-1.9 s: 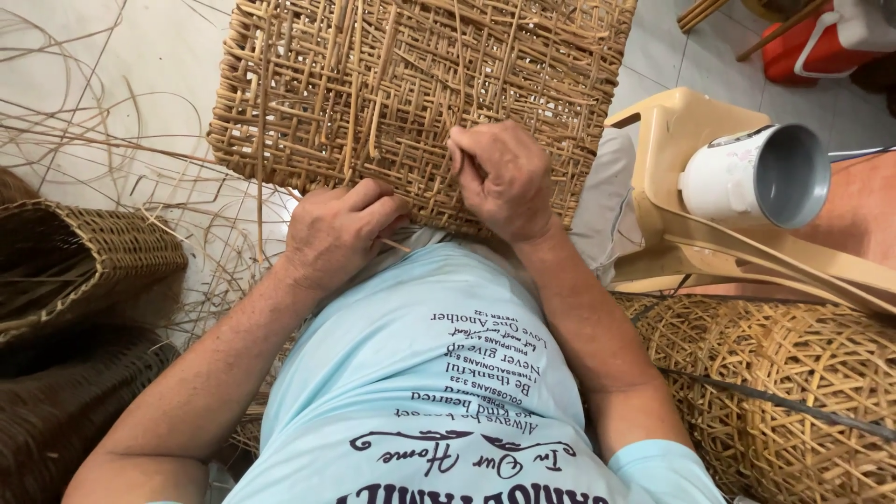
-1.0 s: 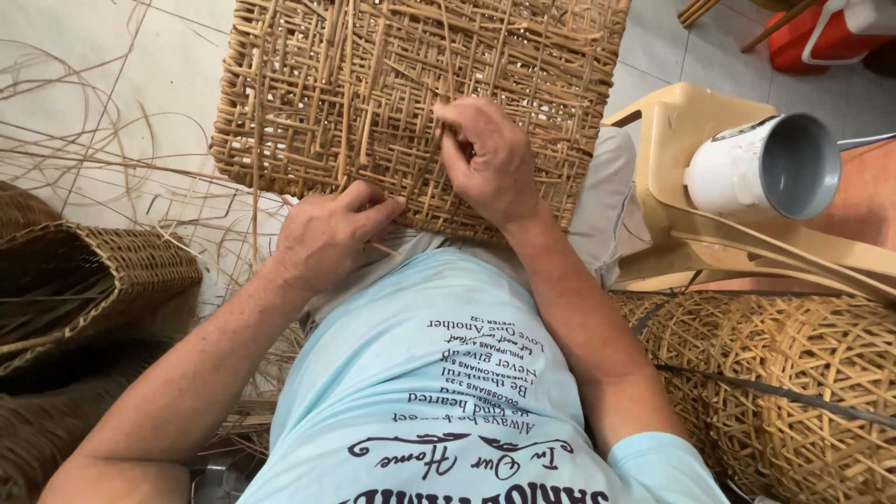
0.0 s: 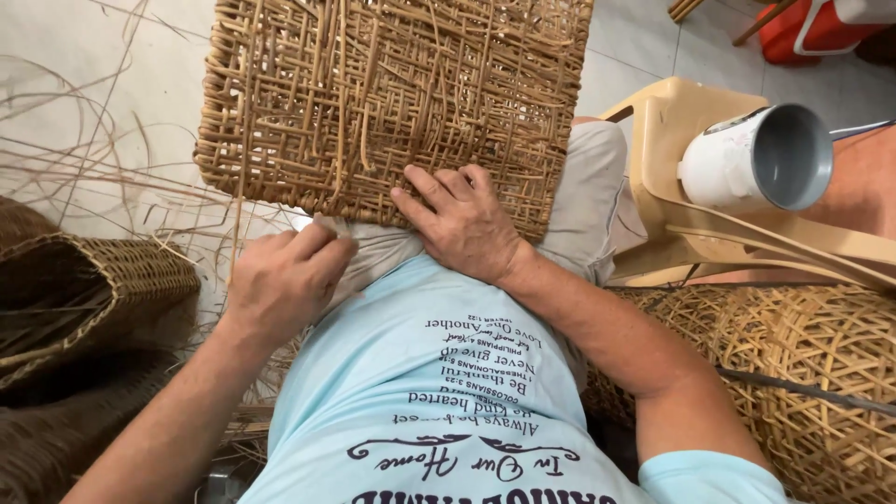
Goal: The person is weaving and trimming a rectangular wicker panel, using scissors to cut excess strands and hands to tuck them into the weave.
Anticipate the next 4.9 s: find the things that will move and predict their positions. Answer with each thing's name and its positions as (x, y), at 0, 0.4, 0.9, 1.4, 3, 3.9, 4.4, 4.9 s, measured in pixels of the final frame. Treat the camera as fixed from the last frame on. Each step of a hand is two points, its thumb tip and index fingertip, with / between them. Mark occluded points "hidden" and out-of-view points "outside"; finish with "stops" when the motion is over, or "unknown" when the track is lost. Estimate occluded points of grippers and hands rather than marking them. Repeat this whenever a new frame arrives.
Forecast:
rectangular woven wicker panel: (398, 90) (402, 91) (415, 88) (421, 81) hidden outside (463, 22) (552, 40)
left hand: (348, 246)/(353, 243) (359, 226)/(386, 206) (362, 220)/(388, 208) (383, 206)/(400, 193) unknown
right hand: (413, 215)/(388, 185) (423, 224)/(390, 183) (445, 223)/(401, 189) (539, 210)/(469, 171) unknown

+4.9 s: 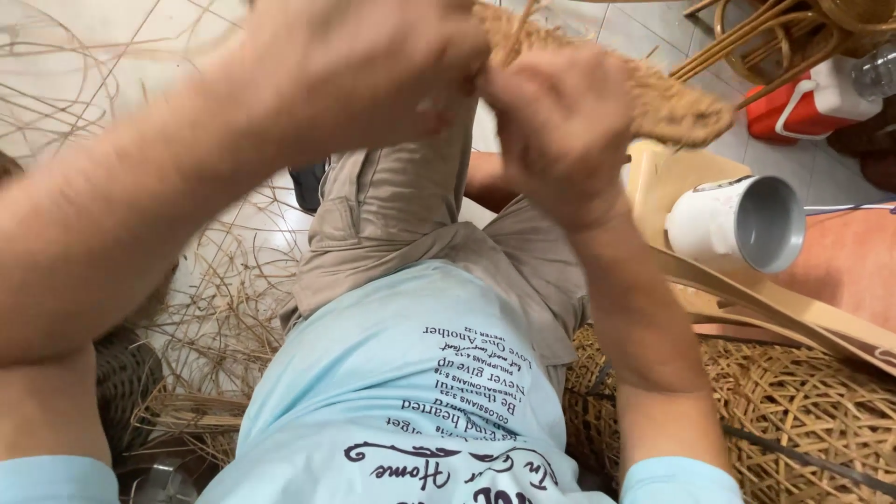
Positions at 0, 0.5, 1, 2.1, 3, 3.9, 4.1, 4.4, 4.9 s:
rectangular woven wicker panel: (588, 67) (441, 94) (437, 98) (447, 97) stops
left hand: (448, 72)/(424, 63) (400, 192)/(389, 197) (409, 207)/(396, 193) (419, 207)/(407, 196) (416, 202)/(405, 199) (415, 199)/(406, 199) (417, 200)/(407, 200) (421, 206)/(412, 193) (418, 204)/(419, 186)
right hand: (497, 82)/(487, 75) (416, 216)/(415, 208) (428, 181)/(428, 164) (471, 115)/(494, 84) (481, 176)/(470, 145) (501, 189)/(485, 168) (499, 208)/(487, 189) (482, 153)/(488, 123) (464, 115)/(480, 91)

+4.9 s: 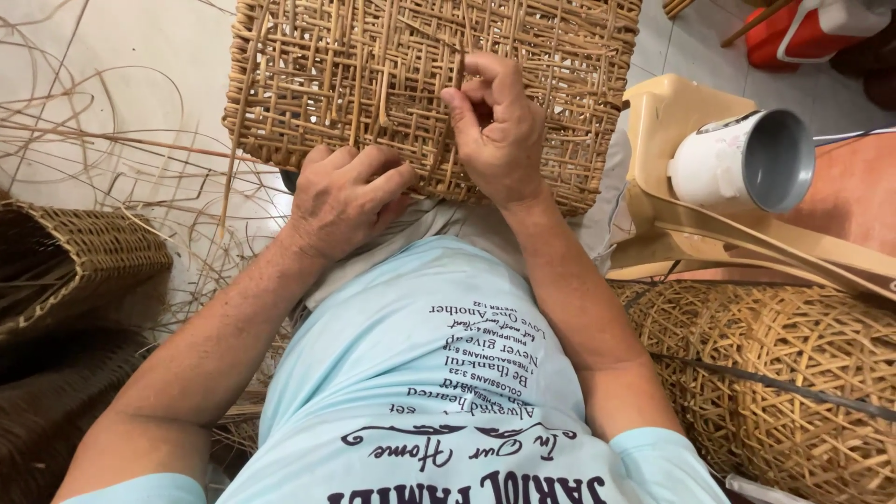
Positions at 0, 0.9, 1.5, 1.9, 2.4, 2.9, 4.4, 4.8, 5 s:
right hand: (449, 88)/(465, 60) (452, 160)/(431, 154) (444, 164)/(432, 163) (430, 168)/(421, 169) (427, 171)/(419, 176) (440, 164)/(433, 169) (459, 119)/(454, 120) (449, 129)/(448, 123) (439, 139)/(436, 132)

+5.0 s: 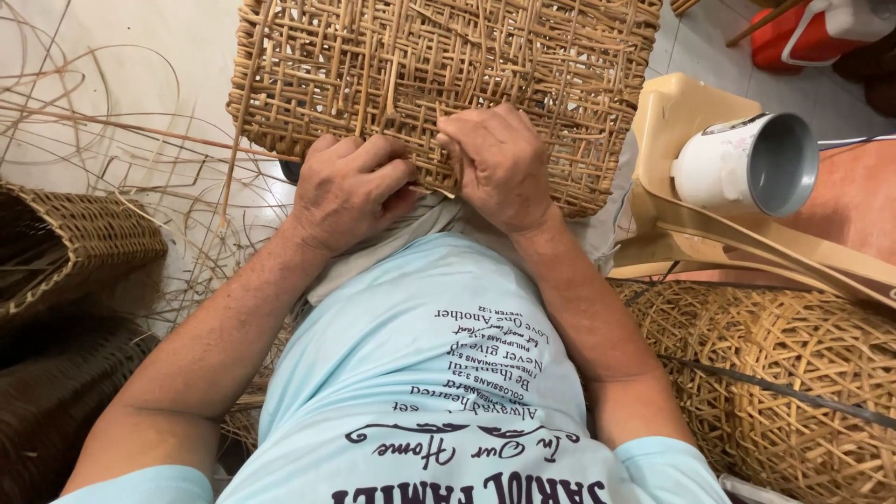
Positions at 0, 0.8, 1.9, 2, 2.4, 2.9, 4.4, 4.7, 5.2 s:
right hand: (444, 131)/(441, 124) (434, 137)/(430, 132) (433, 130)/(430, 132) (434, 131)/(434, 134) (435, 125)/(436, 131) (443, 127)/(439, 131) (449, 51)/(457, 46) (449, 53)/(456, 50) outside/(483, 23)

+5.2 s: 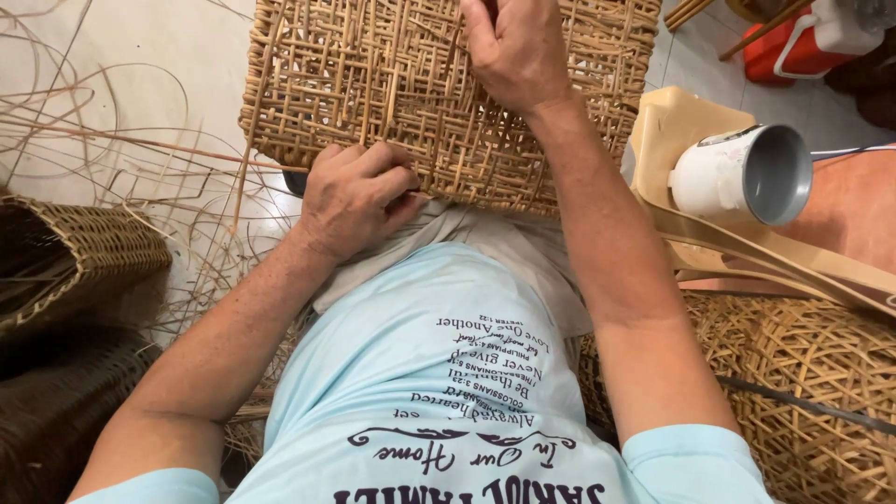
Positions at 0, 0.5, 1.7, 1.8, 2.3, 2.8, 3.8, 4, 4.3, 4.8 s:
left hand: (422, 192)/(405, 183) (420, 192)/(403, 185) (425, 192)/(429, 159) (425, 191)/(430, 159) (425, 203)/(428, 167) (422, 202)/(433, 169) stops
right hand: outside/(484, 33) (447, 38)/(457, 52) (455, 22)/(470, 52) (456, 20)/(471, 53) (470, 37)/(457, 19) (479, 31)/(466, 30) (481, 45)/(463, 43) (476, 54)/(465, 49) (476, 55)/(461, 50) (467, 57)/(456, 61)

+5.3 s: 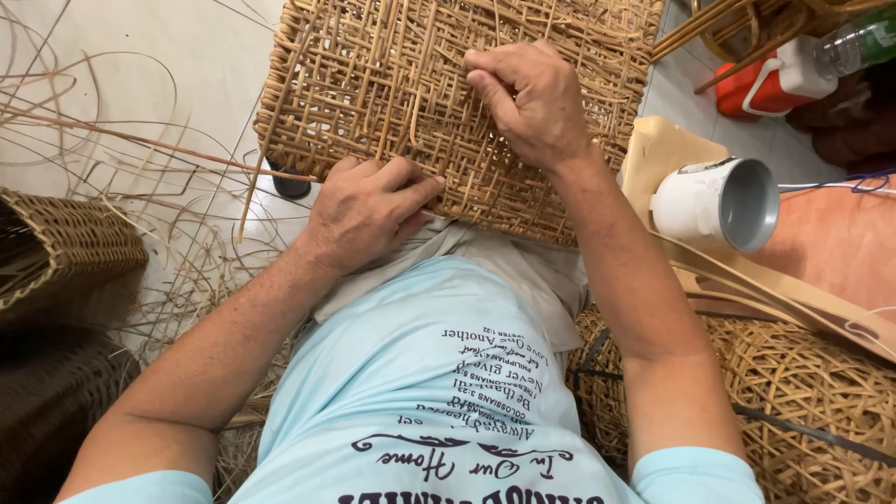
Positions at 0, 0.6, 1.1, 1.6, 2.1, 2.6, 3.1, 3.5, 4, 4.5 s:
left hand: (425, 215)/(438, 181) (425, 213)/(439, 181) (423, 211)/(439, 180) (425, 211)/(438, 178) (425, 211)/(439, 177) (428, 207)/(439, 171) (467, 113)/(449, 111) (452, 112)/(452, 71) (448, 108)/(452, 57) (451, 109)/(455, 79)
right hand: (473, 75)/(467, 61) (462, 83)/(469, 70) (460, 83)/(470, 67) (483, 74)/(462, 67) (486, 58)/(489, 75) (479, 59)/(467, 64) (486, 69)/(482, 70) (479, 68)/(479, 69) (472, 60)/(480, 64) (474, 53)/(485, 57)

